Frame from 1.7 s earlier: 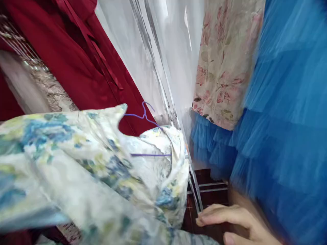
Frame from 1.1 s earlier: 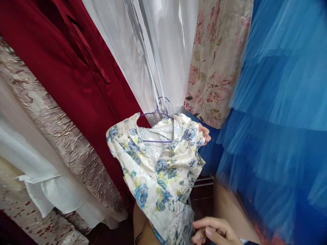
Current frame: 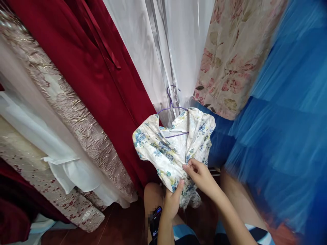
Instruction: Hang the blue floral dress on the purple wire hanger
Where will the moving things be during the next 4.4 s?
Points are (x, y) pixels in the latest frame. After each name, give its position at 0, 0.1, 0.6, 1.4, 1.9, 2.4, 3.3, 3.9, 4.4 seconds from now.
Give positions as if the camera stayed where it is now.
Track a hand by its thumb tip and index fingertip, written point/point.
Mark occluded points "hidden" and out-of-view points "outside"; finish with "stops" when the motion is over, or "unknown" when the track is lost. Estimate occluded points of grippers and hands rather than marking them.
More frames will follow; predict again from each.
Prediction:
blue floral dress: (176, 153) (178, 156) (178, 168) (176, 153) (175, 149) (183, 150) (185, 146) (204, 168) (198, 199)
left hand: (182, 181)/(178, 172) (180, 182)/(177, 174) (157, 181)/(148, 178) (191, 178)/(192, 181) (190, 187)/(196, 186) (176, 119)/(176, 123) (140, 130)/(141, 136) (180, 152)/(180, 157) (198, 164)/(201, 164)
right hand: (184, 166)/(191, 173) (186, 167)/(193, 175) (195, 169)/(201, 181) (181, 142)/(189, 149) (176, 112)/(182, 120) (181, 120)/(182, 126) (190, 145)/(189, 152) (200, 175)/(203, 180) (198, 184)/(196, 182)

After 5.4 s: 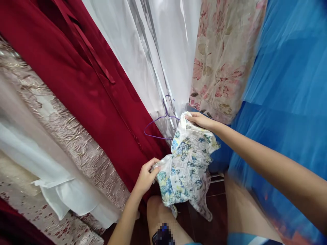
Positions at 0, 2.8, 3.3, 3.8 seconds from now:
purple wire hanger: (166, 124) hidden hidden (180, 123)
right hand: (183, 117)/(186, 121) (232, 182)/(221, 184) (223, 188)/(215, 193) (210, 184)/(205, 184)

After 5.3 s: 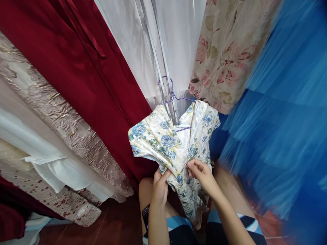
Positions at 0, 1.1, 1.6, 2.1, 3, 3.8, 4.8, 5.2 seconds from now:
blue floral dress: (176, 148) (185, 141) (178, 149) (177, 141) (185, 136) (194, 143) (197, 165) (204, 198)
left hand: (170, 168)/(168, 161) (186, 172)/(188, 174) (189, 177)/(192, 179) (189, 183)/(192, 186) (158, 101)/(161, 106) (152, 135)/(155, 139) (199, 139)/(200, 144) (194, 171)/(199, 180)
right hand: (188, 163)/(188, 170) (187, 170)/(190, 178) (185, 134)/(184, 142) (179, 102)/(179, 110) (179, 120)/(184, 127) (192, 135)/(195, 142) (198, 161)/(191, 165) (221, 174)/(203, 171)

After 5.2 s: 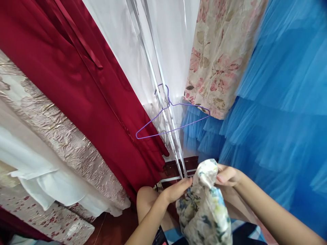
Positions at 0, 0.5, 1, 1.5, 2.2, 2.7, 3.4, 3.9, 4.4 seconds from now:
blue floral dress: (204, 208) (204, 186) (176, 167) (172, 161) (163, 162) (175, 161) (186, 156) (184, 160) (180, 158)
left hand: (193, 179)/(199, 188) (169, 184)/(163, 189) (144, 149)/(142, 150) (140, 141)/(141, 138) (139, 132)/(145, 128) (152, 122)/(153, 122) (143, 123)/(143, 128) (149, 123)/(152, 120) (134, 131)/(136, 131)
right hand: (220, 182)/(202, 179) (216, 156)/(211, 157) (183, 139)/(180, 122) (180, 139)/(177, 131) (175, 136)/(181, 141) (198, 134)/(201, 116) (216, 132)/(212, 130) unknown

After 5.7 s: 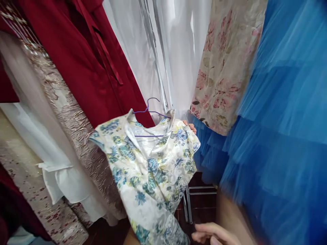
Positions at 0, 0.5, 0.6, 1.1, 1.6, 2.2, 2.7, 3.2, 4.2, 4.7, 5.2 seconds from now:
blue floral dress: hidden hidden hidden (168, 171) (168, 167) (171, 170) (175, 157) (173, 161) (170, 162) (170, 160) (174, 167)

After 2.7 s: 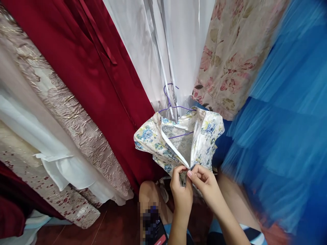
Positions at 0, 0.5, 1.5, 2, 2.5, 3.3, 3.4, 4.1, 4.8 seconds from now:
blue floral dress: (179, 143) (177, 147) (175, 147) (175, 146) (181, 152) (184, 144) (185, 145) (186, 180) (207, 161)
left hand: (189, 173)/(188, 170) (186, 176)/(187, 173) (187, 174)/(187, 174) (189, 176)/(190, 177) (174, 122)/(176, 118) (135, 134)/(134, 137) (139, 138)/(138, 140) (184, 145)/(186, 148) (187, 161)/(190, 161)
right hand: (190, 172)/(195, 181) (186, 174)/(189, 182) (177, 130)/(179, 136) (176, 120)/(176, 125) (178, 121)/(181, 129) (181, 148)/(183, 154) (183, 149)/(184, 154) (185, 174)/(182, 169) unknown

